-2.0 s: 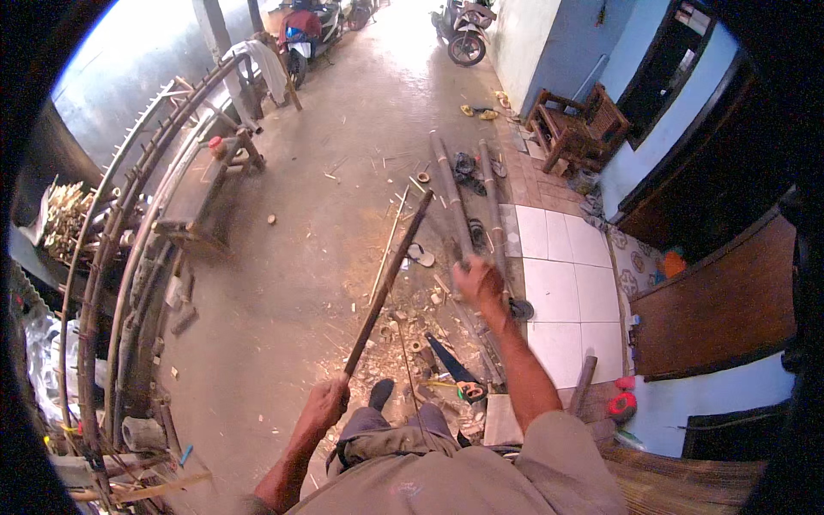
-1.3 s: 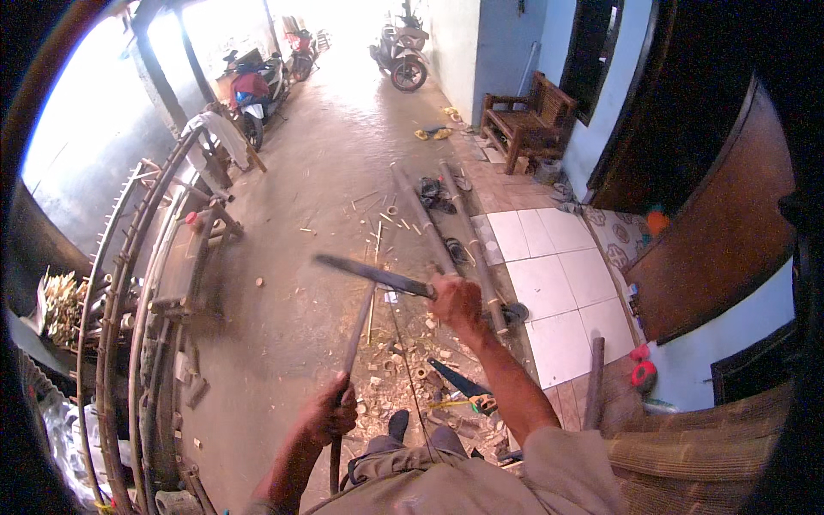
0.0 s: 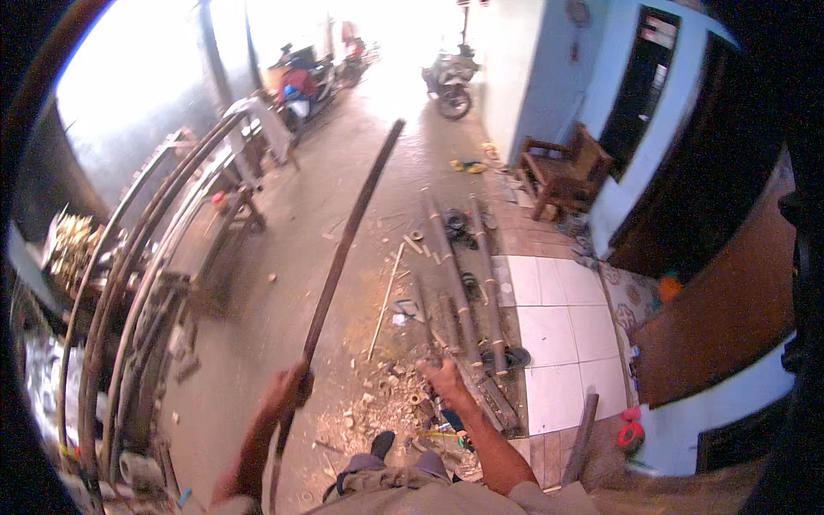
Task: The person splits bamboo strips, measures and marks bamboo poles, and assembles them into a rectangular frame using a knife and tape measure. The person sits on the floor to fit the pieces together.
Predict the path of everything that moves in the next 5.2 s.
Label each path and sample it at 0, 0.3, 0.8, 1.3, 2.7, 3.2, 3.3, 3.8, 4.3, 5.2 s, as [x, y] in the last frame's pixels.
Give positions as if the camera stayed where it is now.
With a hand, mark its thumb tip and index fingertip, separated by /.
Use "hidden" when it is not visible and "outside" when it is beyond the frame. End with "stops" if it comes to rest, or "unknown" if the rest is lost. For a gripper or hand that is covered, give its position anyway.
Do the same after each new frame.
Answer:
long thin bamboo strip: [327, 296] [322, 277] [376, 299] [289, 268] hidden hidden hidden [194, 300] [253, 304] [261, 318]
long machete knife: [426, 328] [324, 350] [336, 257] [341, 339] [386, 387] [402, 420] [419, 443] [430, 449] [405, 395] [366, 365]
left hand: [300, 358]/[301, 387] [343, 227]/[348, 270] [336, 321]/[328, 299] [293, 260]/[303, 274] unknown
right hand: [418, 357]/[428, 365] [327, 400]/[339, 351] [347, 311]/[349, 304] [348, 385]/[357, 394] [396, 413]/[405, 415] [412, 450]/[422, 448] [428, 459]/[438, 456] [439, 466]/[441, 464] [409, 431]/[416, 430] [372, 406]/[382, 405]

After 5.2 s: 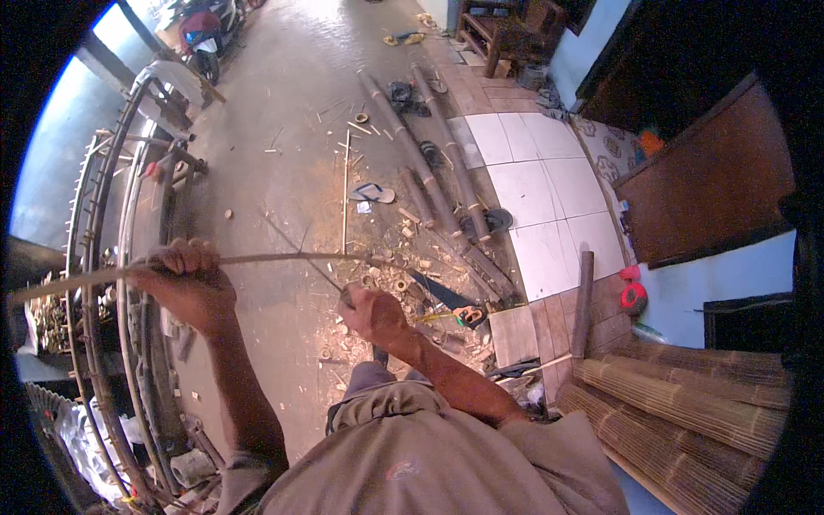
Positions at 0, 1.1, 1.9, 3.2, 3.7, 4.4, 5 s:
long thin bamboo strip: [167, 267] [283, 281] [384, 249] [401, 241] [397, 230] [389, 226] [355, 258]
long machete knife: [315, 267] [408, 233] [439, 181] [470, 165] [411, 172] [393, 209] [551, 152]
left hand: [115, 285]/[164, 271] [97, 335]/[127, 340] [325, 324]/[321, 337] [347, 344]/[357, 331] [369, 297]/[377, 310] [361, 271]/[362, 289] [306, 359]/[312, 376]
right hand: [336, 311]/[347, 306] [398, 259]/[388, 263] [417, 208]/[413, 218] [478, 199]/[483, 198] [403, 232]/[410, 237] [454, 227]/[469, 220] [546, 187]/[550, 197]

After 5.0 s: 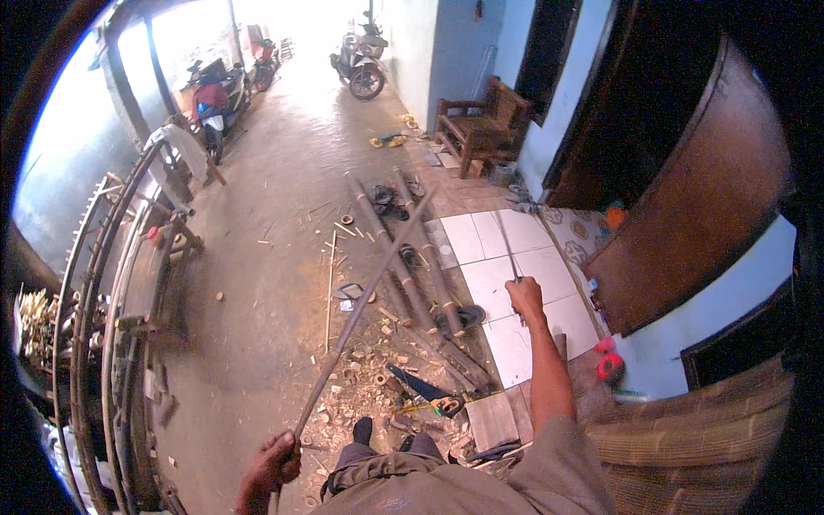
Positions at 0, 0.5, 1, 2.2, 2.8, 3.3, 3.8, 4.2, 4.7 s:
long thin bamboo strip: [337, 350] [344, 381] [379, 403] [279, 380] [223, 394] [198, 424] [107, 431] [62, 361] [53, 296]
long machete knife: [509, 251] [367, 358] [460, 292] hidden hidden hidden hidden hidden hidden
left hand: [292, 432]/[296, 448] [322, 417]/[318, 419] [313, 471]/[308, 474] [296, 457]/[289, 457] [246, 404]/[241, 398] [213, 424]/[206, 421] [159, 376]/[161, 395] [125, 339]/[121, 352] [87, 295]/[81, 299]
right hand: [506, 283]/[510, 292] [412, 361]/[421, 352] [483, 328]/[489, 324] [417, 391]/[420, 383] [254, 426]/[259, 430] [224, 332]/[225, 350] [243, 319]/[240, 301] [217, 292]/[213, 268] [195, 294]/[205, 291]

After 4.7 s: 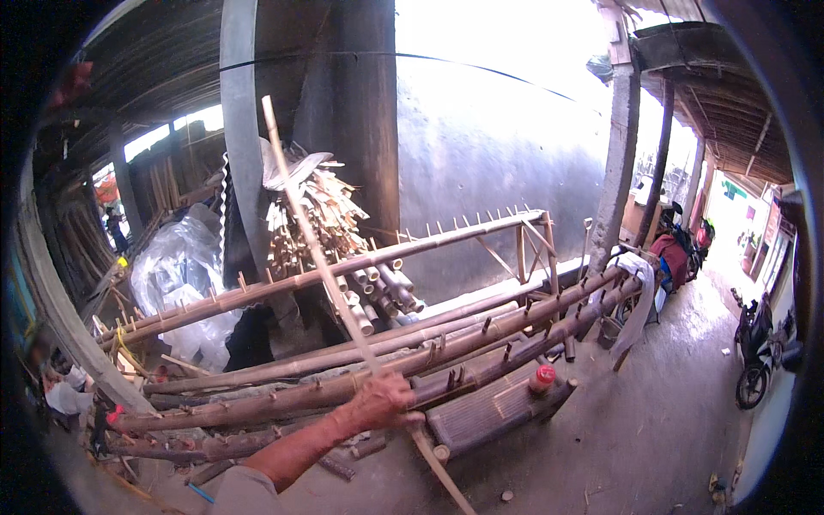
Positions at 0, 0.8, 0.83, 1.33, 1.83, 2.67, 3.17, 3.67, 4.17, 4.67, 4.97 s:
long thin bamboo strip: [358, 337] [398, 309] [395, 307] [388, 259] [352, 230] hidden hidden hidden hidden hidden hidden
left hand: [420, 421]/[405, 404] [391, 326]/[398, 330] [387, 323]/[394, 328] [352, 270]/[359, 274] [290, 277]/[286, 282] [486, 340]/[475, 362] [422, 428]/[430, 436] outside outside outside outside
right hand: outside [452, 386]/[450, 366] [462, 391]/[457, 375] [467, 395]/[455, 413] [373, 275]/[360, 273] [398, 415]/[400, 413] [399, 401]/[403, 402] [403, 387]/[410, 389] [405, 389]/[414, 392] [400, 392]/[407, 391] [386, 395]/[393, 393]

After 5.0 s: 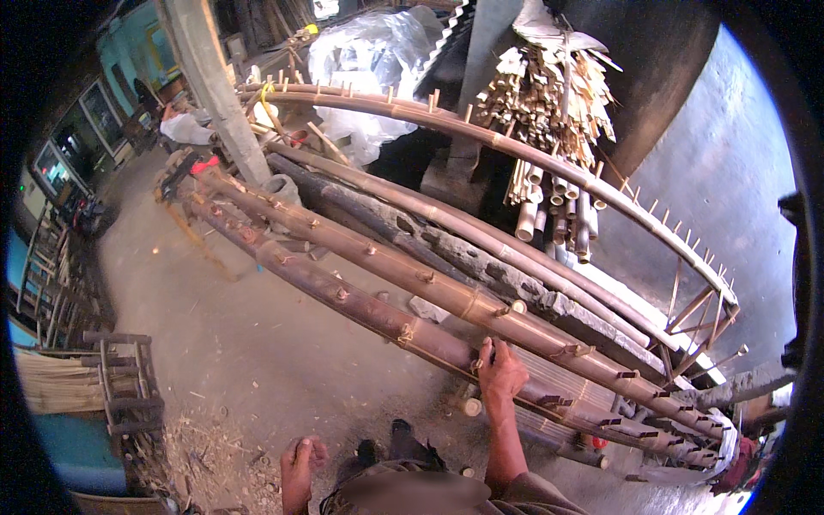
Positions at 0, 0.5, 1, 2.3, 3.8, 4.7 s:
left hand: [303, 442]/[315, 442] [351, 391]/[345, 380] [382, 363]/[385, 315] [384, 360]/[385, 311] [336, 419]/[332, 393] unknown
right hand: [487, 340]/[494, 342] [479, 346]/[483, 353] [471, 347]/[475, 356] [471, 349]/[476, 357] [508, 319]/[516, 321] [335, 440]/[344, 438]

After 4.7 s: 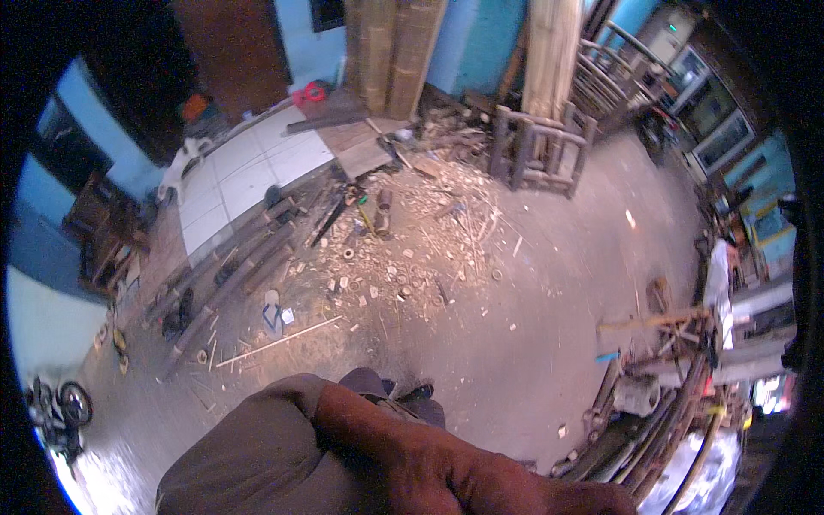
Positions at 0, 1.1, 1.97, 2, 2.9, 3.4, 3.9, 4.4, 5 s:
left hand: outside [347, 236]/[344, 236] [350, 173]/[348, 180] [348, 163]/[345, 171] [388, 109]/[384, 116] [419, 119]/[413, 126] [417, 120]/[411, 125] [414, 131]/[409, 136] [407, 137]/[409, 137]
right hand: [473, 445]/[468, 448] [460, 297]/[460, 301] [452, 210]/[450, 219] [458, 203]/[455, 211] [451, 192]/[446, 200] [410, 200]/[403, 205] [414, 180]/[409, 187] [390, 222]/[387, 229] [380, 213]/[378, 220]

